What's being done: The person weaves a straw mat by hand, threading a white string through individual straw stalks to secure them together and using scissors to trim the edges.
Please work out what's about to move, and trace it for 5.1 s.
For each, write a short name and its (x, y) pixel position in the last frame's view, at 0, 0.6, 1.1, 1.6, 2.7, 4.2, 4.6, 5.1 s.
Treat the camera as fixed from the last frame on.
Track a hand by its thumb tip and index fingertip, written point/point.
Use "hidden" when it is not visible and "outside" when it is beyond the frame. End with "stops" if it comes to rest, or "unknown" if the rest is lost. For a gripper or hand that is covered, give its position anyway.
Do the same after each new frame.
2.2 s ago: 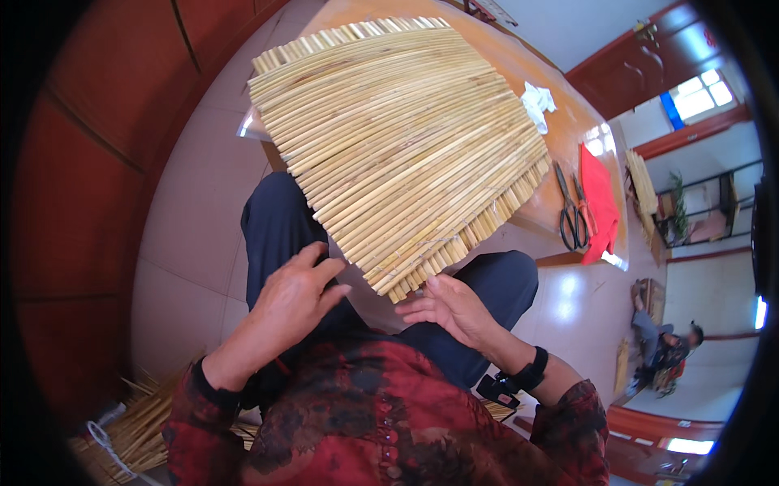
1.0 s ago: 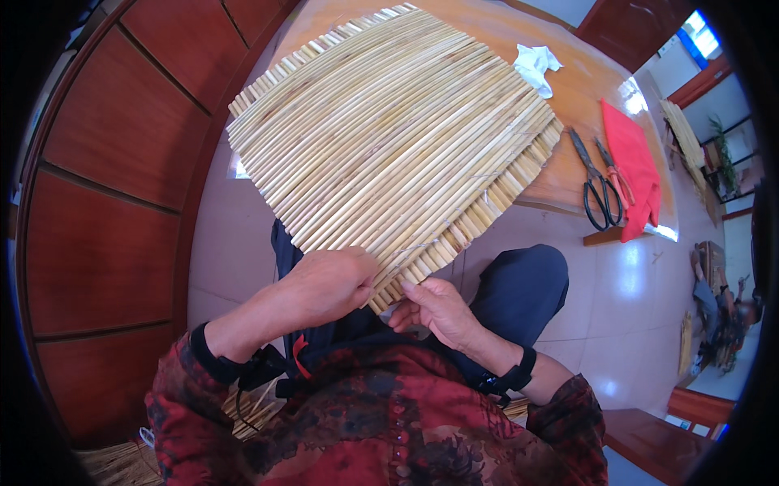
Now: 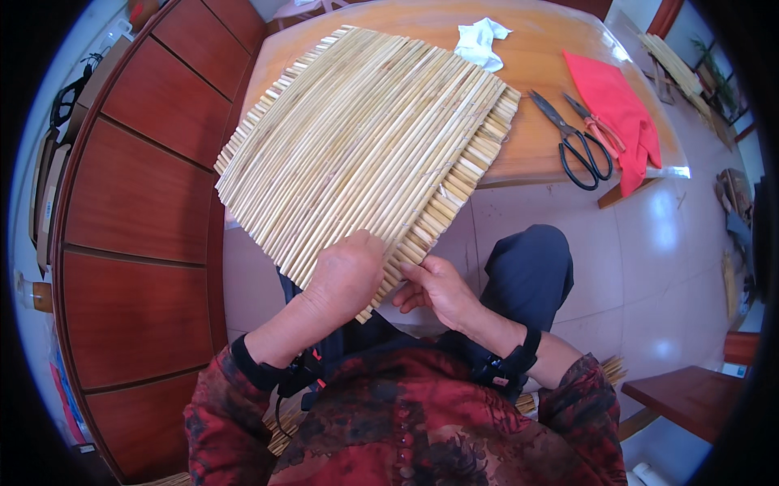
woven straw mat: (363, 148) (360, 154) (337, 165) (324, 176) (317, 188) (320, 168) (352, 159) (346, 155)
left hand: (373, 262)/(370, 257) (352, 262)/(350, 256) (332, 318)/(342, 322) (356, 296)/(368, 272) (351, 315)/(368, 288) (364, 299)/(376, 288) (348, 291)/(357, 281) (273, 287)/(283, 276)
right hand: (404, 262)/(392, 271) (405, 267)/(395, 277) (397, 272)/(395, 265) (394, 263)/(392, 259) (377, 274)/(374, 264) (369, 300)/(369, 293) (572, 158)/(574, 145) (545, 148)/(546, 138)

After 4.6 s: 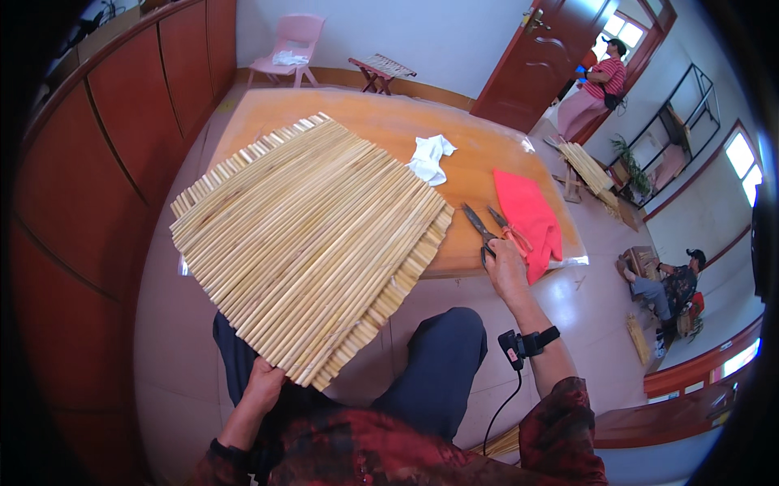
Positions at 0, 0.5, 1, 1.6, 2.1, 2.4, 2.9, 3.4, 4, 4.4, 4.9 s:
woven straw mat: (307, 241) (297, 236) (292, 233) (282, 240) (277, 243) (268, 243) (279, 241) (298, 240) (269, 251) stops
black scissors: (484, 236) (484, 236) (484, 236) (484, 236) (484, 236) (484, 236) (484, 236) (486, 237) (475, 250) (342, 406) (353, 413)
left hand: (290, 361)/(298, 353) (216, 348)/(226, 339) (212, 344)/(226, 344) (201, 346)/(212, 338) (212, 346)/(225, 343) (220, 348)/(238, 347) (218, 342)/(250, 345) (226, 359)/(241, 367) (255, 366)/(264, 379) (275, 370)/(283, 378) (289, 372)/(297, 381)
right hand: (487, 256)/(489, 246) (466, 249)/(467, 241) (414, 232)/(418, 232) (409, 247)/(409, 239) (388, 260)/(383, 252) (309, 320)/(307, 310) (295, 338)/(295, 331) (492, 260)/(497, 250) (472, 266)/(475, 251) (344, 433)/(346, 413) (362, 416)/(347, 427)

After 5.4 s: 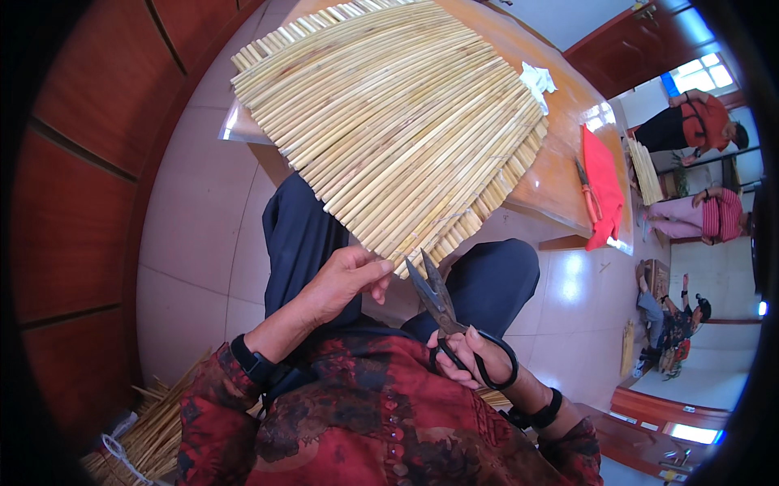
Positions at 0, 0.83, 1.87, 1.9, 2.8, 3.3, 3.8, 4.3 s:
woven straw mat: (392, 117) (394, 118) (392, 120) (392, 120) (394, 117) (406, 114) (416, 114) (414, 111)
black scissors: (452, 324) (454, 328) (441, 325) (441, 325) (446, 322) (473, 324) (537, 261) (569, 218)
left hand: (389, 260)/(393, 271) (392, 264)/(395, 276) (372, 264)/(381, 267) (371, 263)/(380, 266) (392, 272)/(400, 254) (401, 256)/(404, 253) (396, 249)/(391, 248) (389, 254)/(387, 251)
right hand: (470, 324)/(428, 345) (474, 323)/(429, 347) (441, 341)/(427, 326) (440, 342)/(426, 325) (444, 340)/(431, 322) (462, 340)/(453, 322) (517, 269)/(514, 260) (558, 218)/(548, 233)

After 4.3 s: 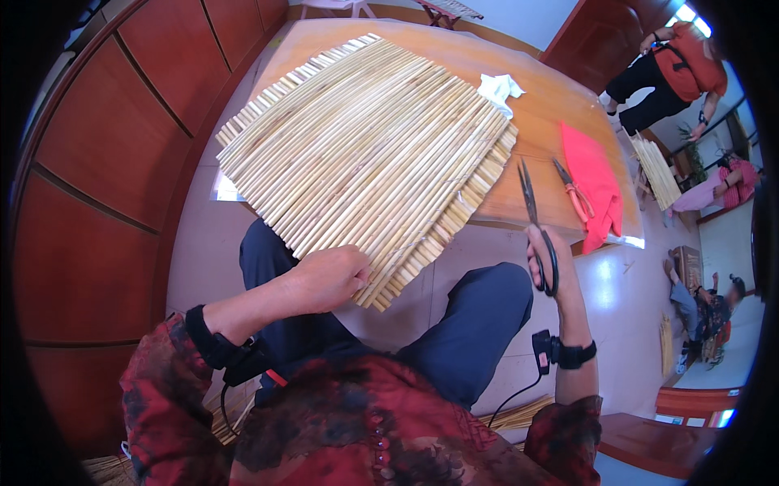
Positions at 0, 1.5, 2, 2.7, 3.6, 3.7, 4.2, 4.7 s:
woven straw mat: (368, 156) (363, 158) (357, 163) (358, 162) (352, 161) (357, 157) stops
black scissors: (536, 227) (396, 319) (532, 216) (545, 198) (541, 205) stops
left hand: (357, 285)/(357, 282) (356, 283)/(355, 279) (286, 274)/(296, 273) (350, 292)/(357, 295) (369, 295)/(373, 295) (372, 297)/(374, 298) (357, 327)/(360, 327) (356, 390)/(368, 393)
right hand: (530, 229)/(527, 245) (401, 312)/(380, 330) (514, 227)/(528, 212) (538, 206)/(556, 204) (388, 318)/(369, 273) (393, 308)/(377, 261) (389, 303)/(379, 254) (374, 380)/(358, 342)

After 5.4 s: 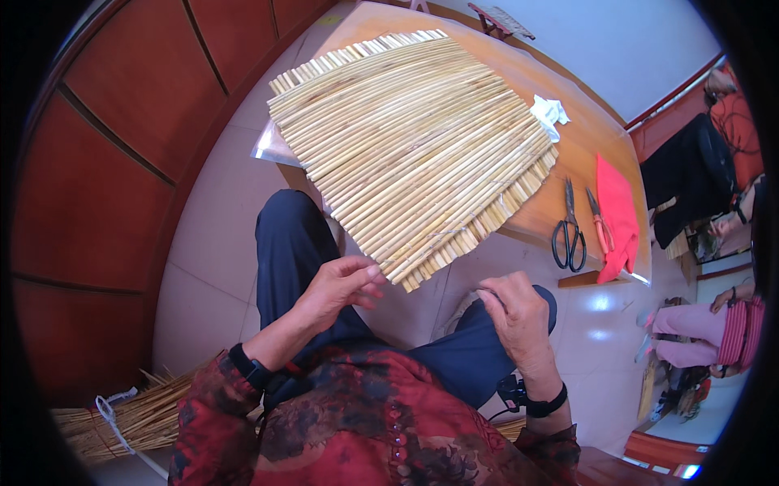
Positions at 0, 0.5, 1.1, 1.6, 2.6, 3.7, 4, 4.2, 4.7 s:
white stitching string: (458, 249) (433, 269) (405, 290) (427, 287) hidden hidden (450, 229) hidden hidden
short piece of white string: hidden hidden hidden hidden (637, 178) (588, 175) stops
left hand: (373, 268)/(380, 272) (372, 267)/(387, 267) (400, 285)/(409, 285) (421, 275)/(425, 263) (368, 270)/(371, 246) (354, 267)/(361, 266) (365, 271)/(381, 257) (377, 264)/(392, 251) (393, 248)/(399, 234)
right hand: (483, 297)/(485, 287) (398, 267)/(401, 259) (403, 314)/(403, 306) (436, 299)/(437, 296) (691, 145)/(679, 143) (612, 168)/(610, 159) (483, 225)/(483, 221) (448, 239)/(449, 237) (450, 239)/(450, 231)

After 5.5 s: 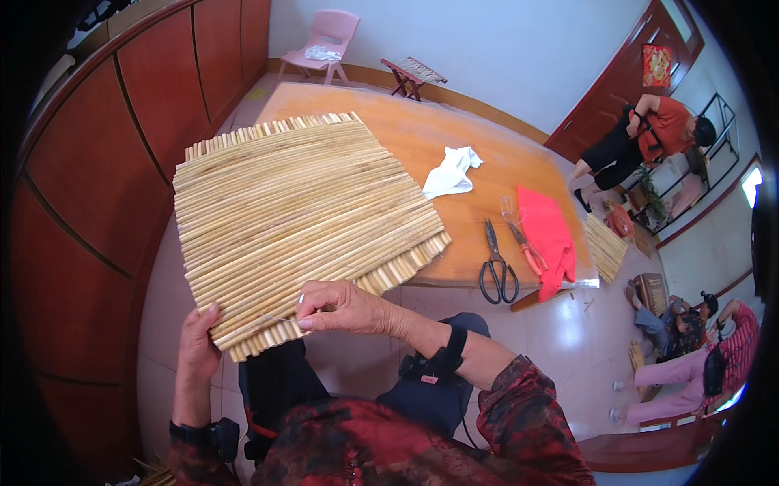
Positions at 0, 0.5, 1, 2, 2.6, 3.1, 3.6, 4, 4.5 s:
woven straw mat: (302, 221) (285, 230) (273, 227) (270, 105) (257, 109) (265, 119) (260, 118) (288, 179) (294, 222)
white stitching string: hidden (286, 361) (268, 318) (236, 210) (256, 173) (265, 169) (259, 172) (248, 323) (317, 331)
left hand: (216, 307)/(228, 294) (202, 301)/(213, 296) (206, 310)/(205, 299) (168, 275)/(158, 224) (168, 300)/(156, 256) (186, 304)/(175, 258) (183, 292)/(174, 248) (211, 323)/(207, 272) (241, 334)/(243, 303)
right hand: (304, 328)/(304, 328) (344, 397)/(330, 388) (332, 278)/(336, 273) (300, 259)/(286, 247) (197, 231)/(195, 234) (212, 232)/(204, 239) (245, 225)/(234, 235) (283, 249)/(277, 263) (339, 326)/(348, 339)

